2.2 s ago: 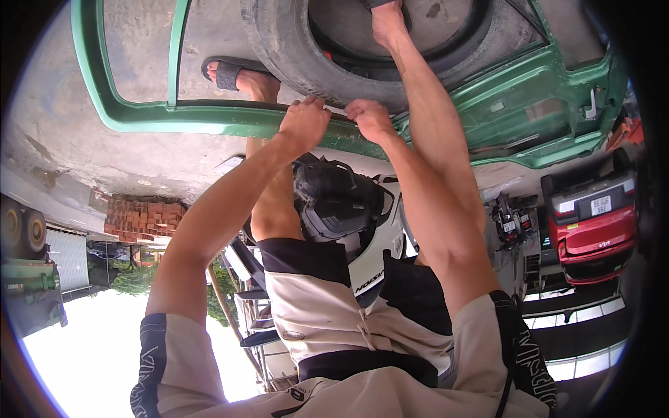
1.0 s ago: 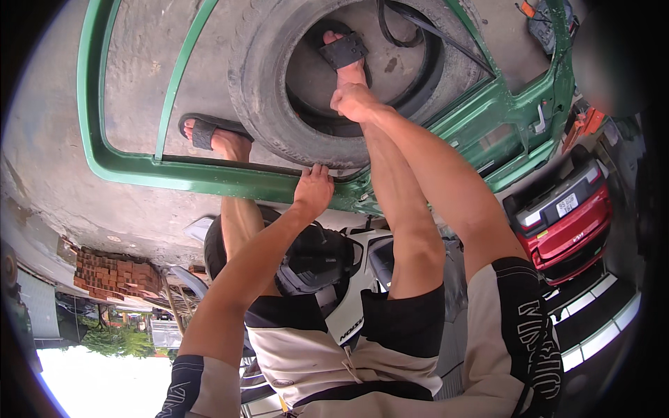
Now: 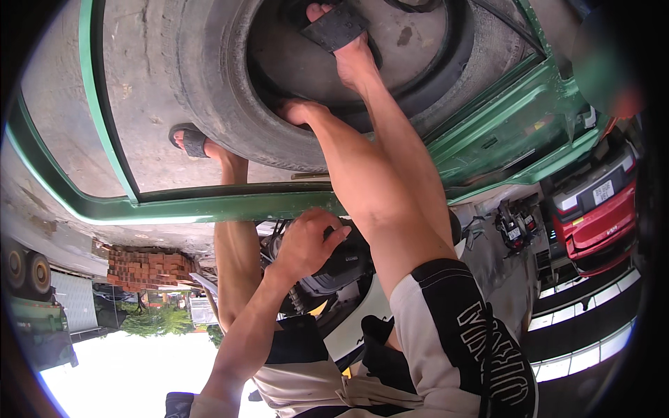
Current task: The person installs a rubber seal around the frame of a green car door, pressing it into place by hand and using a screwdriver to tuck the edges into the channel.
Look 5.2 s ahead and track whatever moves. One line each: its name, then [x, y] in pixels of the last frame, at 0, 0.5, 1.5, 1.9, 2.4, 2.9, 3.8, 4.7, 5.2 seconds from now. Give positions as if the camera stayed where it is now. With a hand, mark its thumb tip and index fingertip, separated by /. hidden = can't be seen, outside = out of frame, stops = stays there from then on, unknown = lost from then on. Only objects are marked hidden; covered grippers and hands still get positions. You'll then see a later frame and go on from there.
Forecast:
orange and black screwdriver: hidden hidden [295, 155] [275, 163] [264, 175] [248, 188] [168, 184] [158, 182] [159, 180]
left hand: [346, 230]/[336, 230] [341, 220]/[328, 222] [311, 280]/[296, 264] [299, 277]/[284, 257] [283, 279]/[271, 255] [262, 275]/[249, 253] [249, 264]/[242, 249] [233, 268]/[228, 252] [238, 252]/[233, 244]
right hand: [275, 117]/[277, 111] [301, 120]/[309, 115] [319, 139]/[315, 140] [297, 155]/[303, 155] [292, 172]/[299, 169] [279, 192]/[261, 181] [196, 190]/[190, 181] [180, 195]/[183, 183] [177, 191]/[184, 184]

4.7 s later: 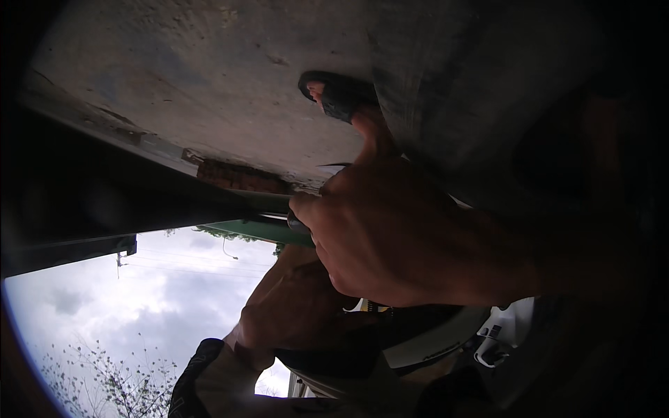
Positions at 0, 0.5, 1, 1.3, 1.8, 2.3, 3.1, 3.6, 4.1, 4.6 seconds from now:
orange and black screwdriver: [294, 220] [292, 210] [288, 206] [298, 177] [343, 205] [461, 231] [535, 236] hidden hidden hidden
left hand: [373, 338]/[371, 308] [389, 327]/[381, 302] [388, 299]/[372, 280] [390, 298]/[374, 282] [406, 347]/[407, 330] [409, 340]/[399, 322] [420, 318]/[391, 307] [427, 301]/[401, 294] [425, 299]/[403, 291] [482, 300]/[491, 278]
right hand: [332, 245]/[343, 229] [327, 240]/[343, 228] [326, 240]/[336, 224] [306, 212]/[310, 174] [390, 218]/[387, 197] [485, 241]/[480, 227] [556, 237]/[554, 233] [538, 244]/[538, 233] [489, 239]/[488, 229] [563, 237]/[564, 230]

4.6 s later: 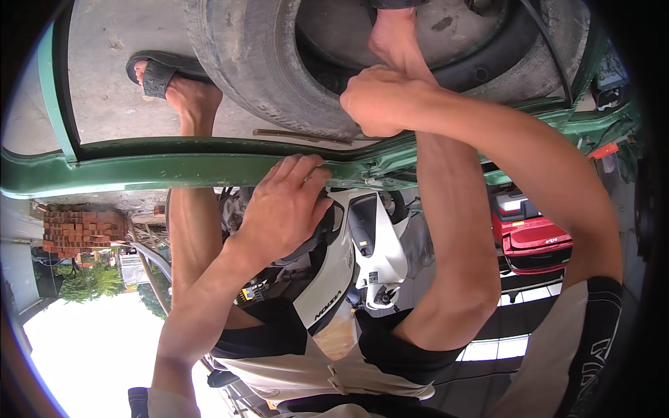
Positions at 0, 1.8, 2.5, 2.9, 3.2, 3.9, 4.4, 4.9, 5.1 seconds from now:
orange and black screwdriver: hidden [458, 38] [427, 30] stops
left hand: [326, 200]/[323, 175] [338, 236]/[332, 214] [356, 165]/[353, 164] [358, 168]/[358, 166] [345, 171]/[346, 165] [342, 208]/[331, 193] [351, 214]/[332, 203] [318, 248]/[299, 225] [312, 260]/[293, 243]
right hand: [383, 119]/[382, 115] [458, 51]/[466, 35] [453, 144]/[450, 123] [439, 109]/[439, 95] [416, 20]/[409, 7] [414, 1]/outside [417, 4]/outside [415, 5]/outside [369, 8]/[355, 9]

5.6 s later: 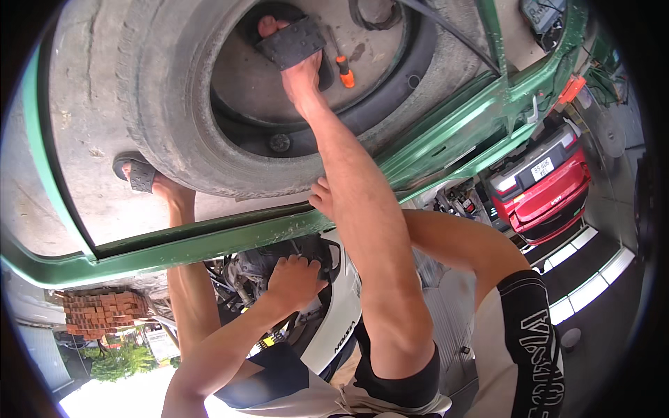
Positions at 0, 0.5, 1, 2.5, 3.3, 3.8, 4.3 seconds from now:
black rubber seal strip: [188, 231] [188, 231] [188, 231] outside outside outside outside
left hand: [323, 285]/[310, 272] [220, 292]/[214, 291] [143, 260]/[127, 239] unknown
right hand: [268, 31]/[274, 36] [343, 236]/[344, 228] [270, 214]/[267, 199] [123, 187]/[121, 182] [112, 143]/[110, 159] [165, 137]/[157, 161] unknown

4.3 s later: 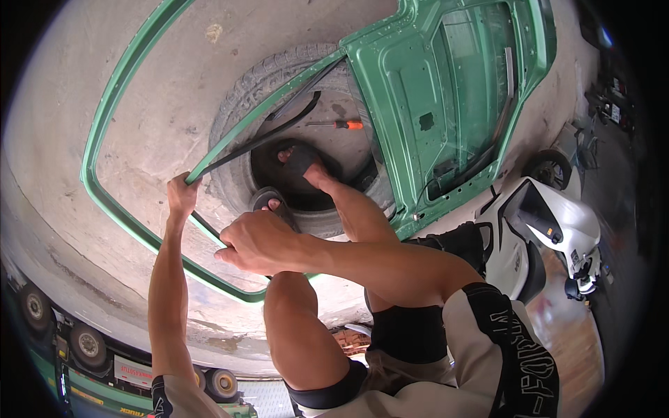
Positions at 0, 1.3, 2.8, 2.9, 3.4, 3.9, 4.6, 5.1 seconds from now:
black rubber seal strip: [240, 152] [233, 143] [231, 146] [230, 147] [231, 147] [236, 147] [251, 143] [249, 145]
left hand: [199, 175]/[193, 183] [204, 162]/[192, 170] [199, 162]/[188, 167] [201, 161]/[190, 168] [199, 160]/[189, 164] [195, 159]/[186, 165] [185, 174]/[182, 183] [190, 170]/[185, 174]
right hand: [224, 258]/[245, 248] [374, 102]/[379, 102] [326, 56]/[320, 57] [333, 58]/[327, 59] [337, 49]/[316, 57] [332, 55]/[317, 61] [327, 57]/[317, 55] [324, 57]/[324, 53]

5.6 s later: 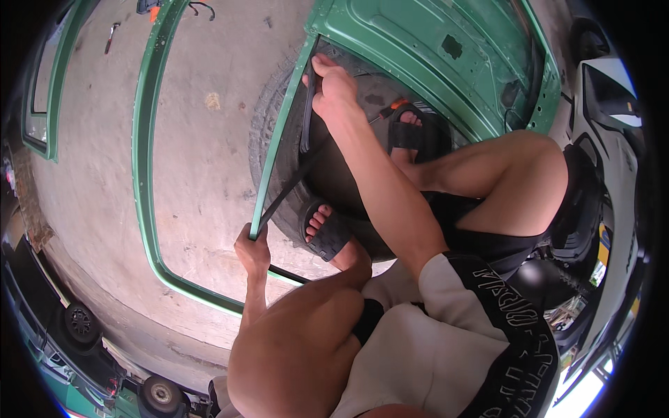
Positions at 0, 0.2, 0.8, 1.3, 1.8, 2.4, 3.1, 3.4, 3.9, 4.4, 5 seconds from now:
right hand: [316, 56]/[315, 54] [316, 52]/[316, 50] [310, 64]/[306, 58] [307, 64]/[308, 64] [308, 64]/[312, 62] [323, 74]/[320, 79] [323, 50]/[314, 63] [321, 44]/[312, 58] [320, 34]/[316, 43] [318, 34]/[322, 39] [315, 43]/[320, 37]

